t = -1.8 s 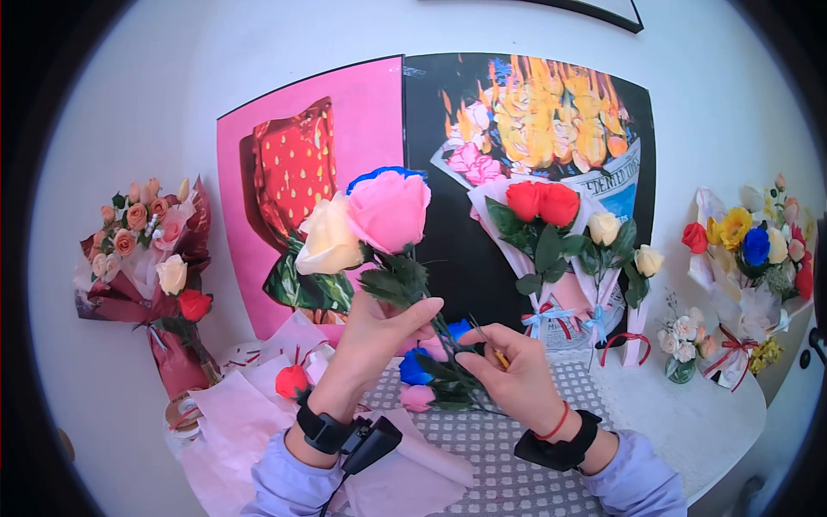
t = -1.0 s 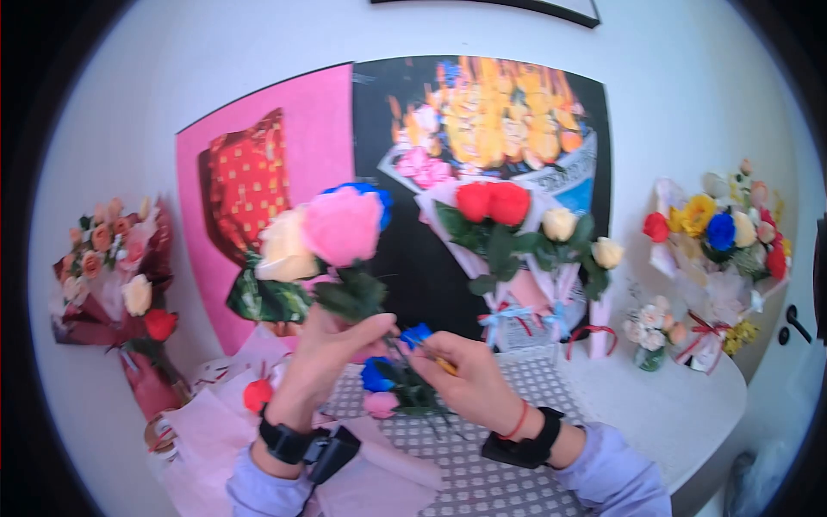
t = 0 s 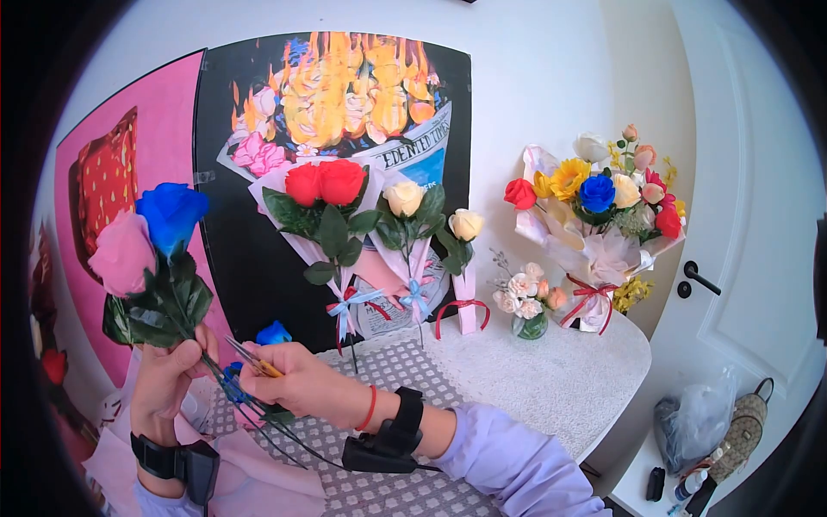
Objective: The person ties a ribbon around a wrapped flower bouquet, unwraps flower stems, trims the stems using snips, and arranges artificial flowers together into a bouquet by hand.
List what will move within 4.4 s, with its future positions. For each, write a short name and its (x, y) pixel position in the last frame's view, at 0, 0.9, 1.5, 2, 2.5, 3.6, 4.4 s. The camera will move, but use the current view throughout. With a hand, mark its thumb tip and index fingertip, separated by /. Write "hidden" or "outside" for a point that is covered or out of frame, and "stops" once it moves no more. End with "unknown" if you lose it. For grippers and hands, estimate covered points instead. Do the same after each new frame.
bunch of cream, pink and blue roses: (168, 291) (128, 267) (122, 274) (116, 276) hidden (166, 274) (147, 270)
yellow-handled snips: (260, 363) (286, 333) (330, 428) (348, 458) (349, 463) (255, 333) (237, 413)
left hand: (195, 341)/(200, 336) (146, 296)/(160, 291) stops
right hand: (245, 385)/(254, 392) (267, 342)/(274, 343) (334, 439)/(339, 433) (358, 460)/(353, 454) (361, 464)/(354, 456) (229, 332)/(235, 316) (207, 422)/(215, 401)

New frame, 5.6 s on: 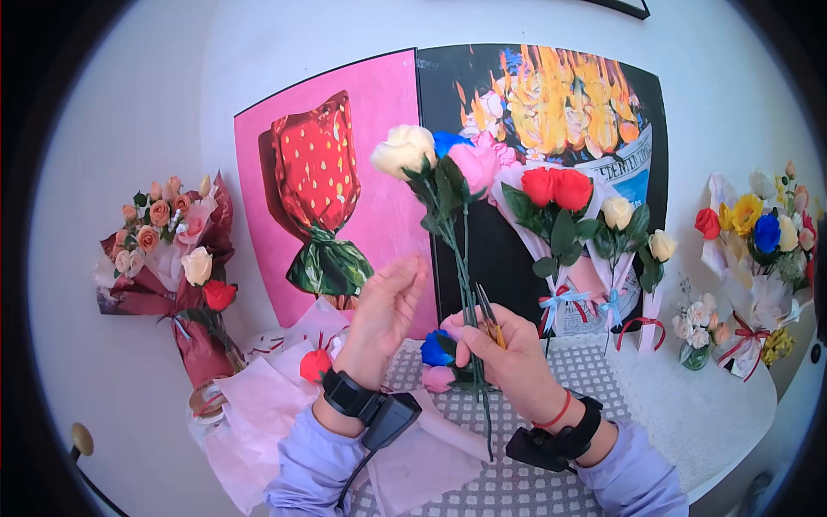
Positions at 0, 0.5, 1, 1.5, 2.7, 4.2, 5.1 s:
bunch of cream, pink and blue roses: (450, 207) (443, 185) (407, 200) (401, 210) (422, 230) (497, 336) (474, 325)
yellow-handled snips: (491, 323) (504, 313) (490, 325) (489, 331) (544, 324) (570, 402) hidden
single red rose: (317, 367) (317, 367) (317, 367) (318, 363) (248, 299) (464, 319) (418, 296)
single pink rose: hidden hidden hidden hidden (261, 275) (430, 349) (396, 322)
left hand: (407, 264)/(413, 255) (359, 200)/(370, 204) (294, 347)/(291, 360) (332, 392)/(344, 393) (286, 313)/(289, 307) (492, 393)/(493, 381) (469, 341)/(483, 340)
right hand: (467, 331)/(455, 326) (481, 319)/(468, 315) (467, 330)/(460, 330) (464, 334)/(457, 333) (527, 329)/(528, 330) (537, 416)/(529, 415) (530, 359)/(524, 363)

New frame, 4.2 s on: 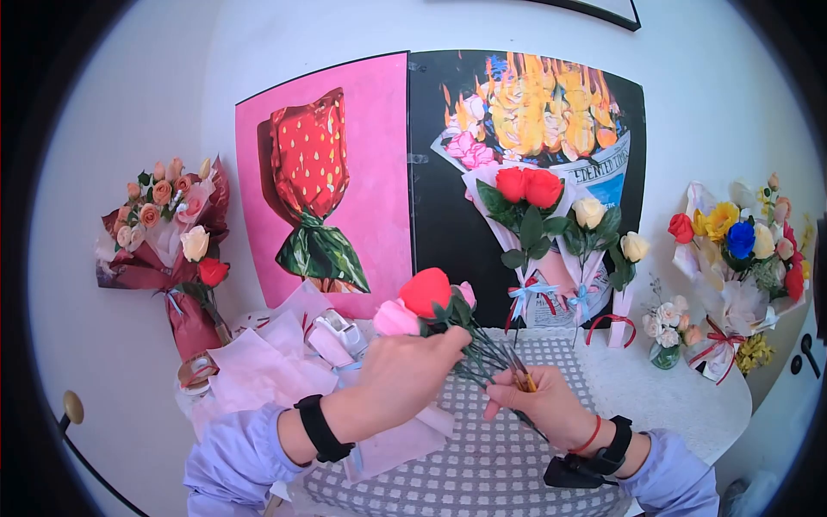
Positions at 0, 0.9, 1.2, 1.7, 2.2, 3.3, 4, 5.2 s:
bunch of cream, pink and blue roses: (463, 317) (445, 307) stops
single red rose: (428, 295) (393, 277) (372, 280) (368, 273) stops
single pink rose: (397, 319) (372, 299) (356, 305) stops
left hand: (450, 362)/(451, 351) (437, 319)/(450, 320) (426, 320)/(435, 317) (430, 321)/(439, 316) (435, 328)/(442, 319) stops
right hand: (492, 387)/(485, 388) (490, 338)/(486, 343) (480, 361)/(485, 375) (478, 359)/(488, 371) (480, 359)/(488, 370) (484, 358)/(499, 377) stops

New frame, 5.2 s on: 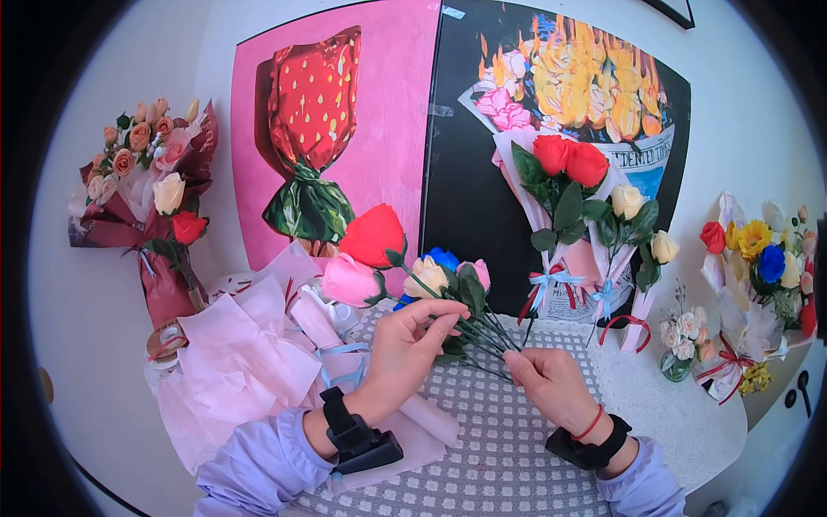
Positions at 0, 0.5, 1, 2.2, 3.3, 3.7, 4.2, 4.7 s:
single red rose: (376, 238) (376, 242) (375, 242) (394, 248) (385, 247) (379, 252) (371, 245) (377, 249)
single pink rose: (351, 279) (352, 282) (352, 282) (368, 293) (361, 291) stops

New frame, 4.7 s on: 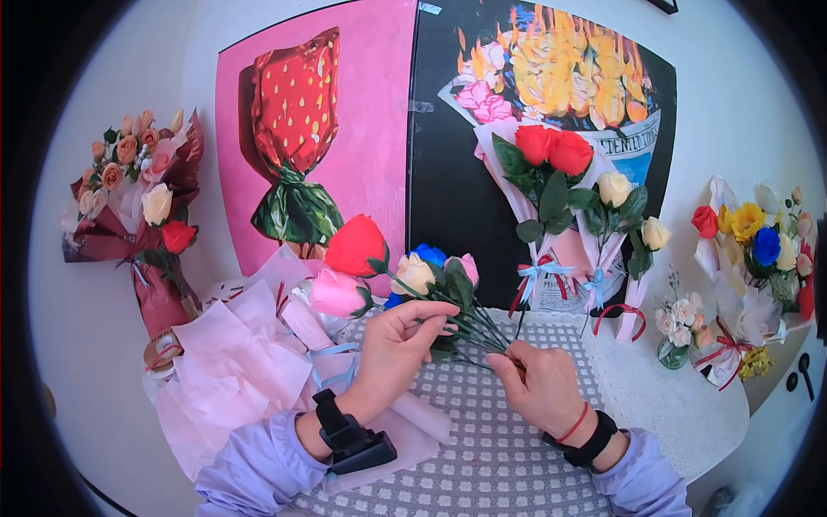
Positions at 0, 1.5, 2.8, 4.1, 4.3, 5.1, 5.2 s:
single red rose: (359, 248) (367, 252) (371, 229) (306, 250) (302, 265) (316, 273) (318, 271)
single pink rose: (340, 292) (346, 305) (338, 273) (349, 219) (342, 225) stops
left hand: (442, 317)/(454, 308) (451, 330)/(464, 318) (439, 319)/(453, 306) (474, 367)/(493, 361) (471, 379)/(484, 372) (467, 349)/(473, 340) (467, 349)/(471, 339)
right hand: (494, 359)/(513, 371) (494, 353)/(510, 376) (495, 362)/(497, 348) (493, 370)/(482, 397) (493, 376)/(487, 404) (494, 359)/(486, 369) (493, 361)/(483, 366)

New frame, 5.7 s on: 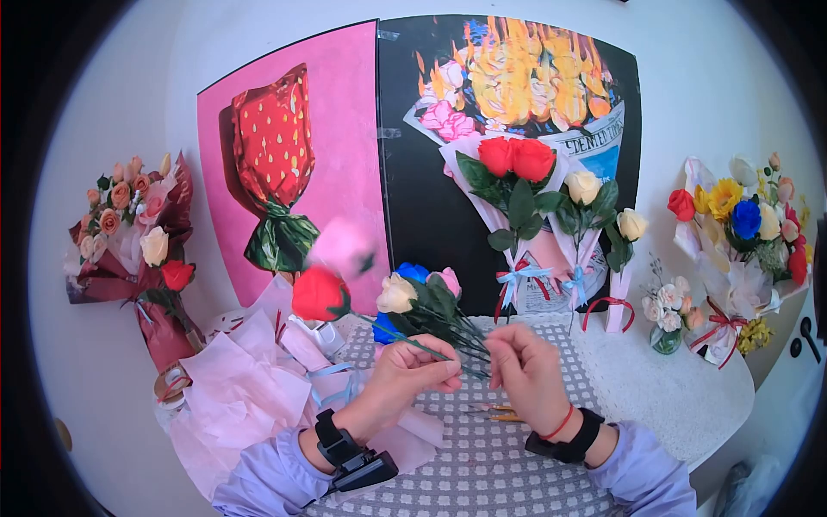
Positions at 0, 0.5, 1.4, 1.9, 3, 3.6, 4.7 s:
single red rose: (322, 296) (306, 305) (368, 277) (359, 264) (410, 281) stops
single pink rose: (345, 246) (425, 274) stops
left hand: (451, 361)/(453, 353) (443, 357)/(443, 351) (444, 355)/(453, 352) (435, 346)/(439, 352) (463, 357)/(454, 362) (458, 372)/(459, 366) (365, 369)/(364, 366)
right hand: (489, 349)/(486, 342) (507, 353)/(517, 355) (488, 370)/(484, 362) (489, 347)/(482, 348) (463, 376)/(460, 373) (472, 376)/(471, 378) (462, 396)/(465, 392)

